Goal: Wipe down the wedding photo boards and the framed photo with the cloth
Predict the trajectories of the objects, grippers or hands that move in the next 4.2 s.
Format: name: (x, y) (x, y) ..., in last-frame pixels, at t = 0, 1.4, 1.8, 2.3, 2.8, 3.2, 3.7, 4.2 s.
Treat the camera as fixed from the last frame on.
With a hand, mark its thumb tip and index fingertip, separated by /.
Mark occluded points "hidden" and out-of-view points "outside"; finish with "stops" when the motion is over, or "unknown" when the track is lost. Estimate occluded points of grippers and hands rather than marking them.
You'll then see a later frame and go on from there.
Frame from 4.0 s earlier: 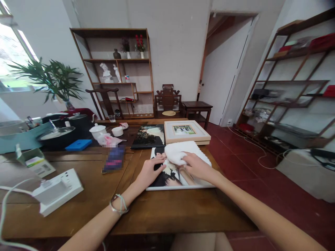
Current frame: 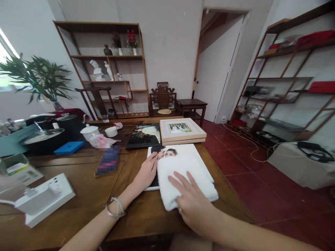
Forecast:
white cloth: (185, 178) (196, 153) (202, 175) (194, 152) (201, 166) (176, 168) (186, 156) hidden
white wedding photo board with yellow stand: (174, 165) (174, 165) (174, 165) (174, 165) (173, 167) (178, 175) (179, 165) (194, 145)
left hand: (158, 161)/(161, 155) (159, 163)/(162, 157) (159, 162)/(162, 156) (159, 162)/(163, 157) (158, 163)/(148, 148) (148, 163)/(144, 154) (143, 145)/(144, 138) (162, 153)/(164, 153)
right hand: (181, 204)/(176, 205) (197, 169)/(189, 170) (206, 200)/(200, 206) (193, 168)/(186, 169) (203, 187)/(195, 189) (168, 203)/(172, 195) (193, 179)/(189, 184) (216, 139)/(219, 134)

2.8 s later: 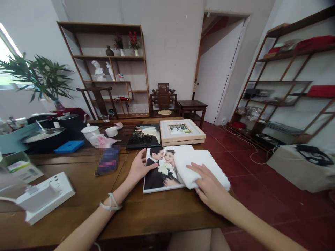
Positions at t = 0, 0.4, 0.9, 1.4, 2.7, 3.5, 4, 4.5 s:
white cloth: (200, 167) (175, 168) (185, 157) hidden (200, 163) (198, 163) (198, 160) (202, 175)
white wedding photo board with yellow stand: (172, 167) (177, 176) (178, 165) (193, 146) (172, 169) stops
left hand: (158, 163)/(147, 149) (147, 163)/(144, 154) (143, 145)/(144, 139) (162, 154)/(164, 154) (153, 158)/(155, 160) (157, 169)/(151, 162) (155, 166)/(156, 157) (153, 164)/(156, 157)
right hand: (201, 188)/(193, 190) (167, 203)/(170, 195) (191, 179)/(188, 184) (215, 140)/(218, 135) (203, 179)/(202, 187) (199, 178)/(196, 185) (199, 174)/(193, 177) (203, 195)/(198, 199)

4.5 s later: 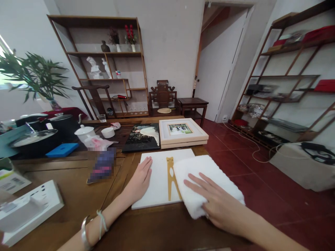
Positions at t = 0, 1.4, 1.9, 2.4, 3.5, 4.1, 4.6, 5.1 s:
white cloth: (206, 183) (194, 157) (205, 181) (202, 178) (182, 163) (180, 180) (179, 187) (173, 165)
right hand: (207, 206)/(201, 211) (192, 175)/(188, 176) (206, 209)/(199, 210) (196, 204)/(192, 204) (174, 181)/(169, 179) (168, 206)/(167, 202) (166, 221)/(164, 214) (164, 186)/(160, 183)

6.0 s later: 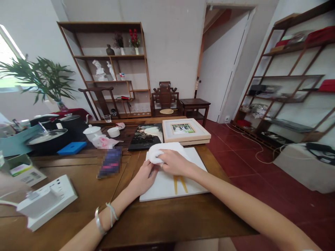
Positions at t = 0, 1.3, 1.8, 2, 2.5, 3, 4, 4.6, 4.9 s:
white cloth: (169, 153) (202, 166) (207, 177) (205, 171) (204, 169) (197, 157) (194, 168) (186, 158) (188, 184)
left hand: (158, 168)/(161, 167) (158, 168)/(160, 159) stops
right hand: (162, 162)/(158, 164) (209, 184)/(196, 187) (211, 201)/(205, 205) (207, 193)/(200, 195) (204, 192)/(199, 195) (192, 170)/(183, 169) (187, 188)/(180, 187) (180, 174)/(172, 172) (180, 213)/(175, 210)

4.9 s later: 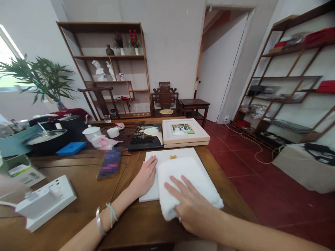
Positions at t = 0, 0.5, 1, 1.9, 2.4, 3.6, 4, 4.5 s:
white cloth: (187, 184) (179, 162) (177, 162) (171, 171) (183, 161) (201, 167) (197, 157) (206, 176)
left hand: (155, 167)/(159, 159) (154, 167)/(157, 159) (154, 168)/(158, 159) (152, 162)/(155, 153) (157, 169)/(160, 161) (158, 174)/(160, 162) (156, 170)/(159, 161) (155, 171)/(158, 160)
right hand: (179, 213)/(174, 210) (170, 180)/(166, 178) (168, 180)/(164, 178) (161, 195)/(159, 193) (176, 175)/(170, 174) (202, 183)/(196, 187) (198, 171)/(191, 174) (212, 199)/(205, 206)

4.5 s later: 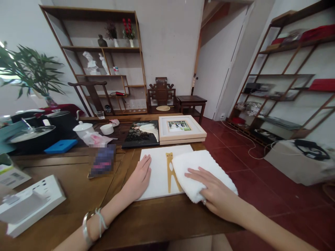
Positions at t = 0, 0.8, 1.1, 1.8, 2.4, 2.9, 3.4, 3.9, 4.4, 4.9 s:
white cloth: (202, 174) (205, 178) (192, 152) (193, 157) (186, 166) (189, 186) (186, 164) (179, 160) (181, 186) (171, 166)
left hand: (151, 169)/(154, 158) (152, 170)/(155, 159) (152, 169)/(155, 158) (152, 171)/(156, 159) (153, 170)/(156, 159) (153, 169)/(156, 159) (153, 169)/(155, 159) (153, 169)/(157, 159) (151, 170)/(157, 159) (147, 160)/(150, 150)
right hand: (208, 197)/(201, 204) (208, 200)/(195, 202) (192, 164)/(183, 164) (188, 170)/(178, 168) (180, 184)/(173, 184) (178, 212)/(176, 211) (181, 179)/(175, 181) (170, 173)/(167, 174) (171, 215)/(170, 214) (164, 184)/(160, 184)

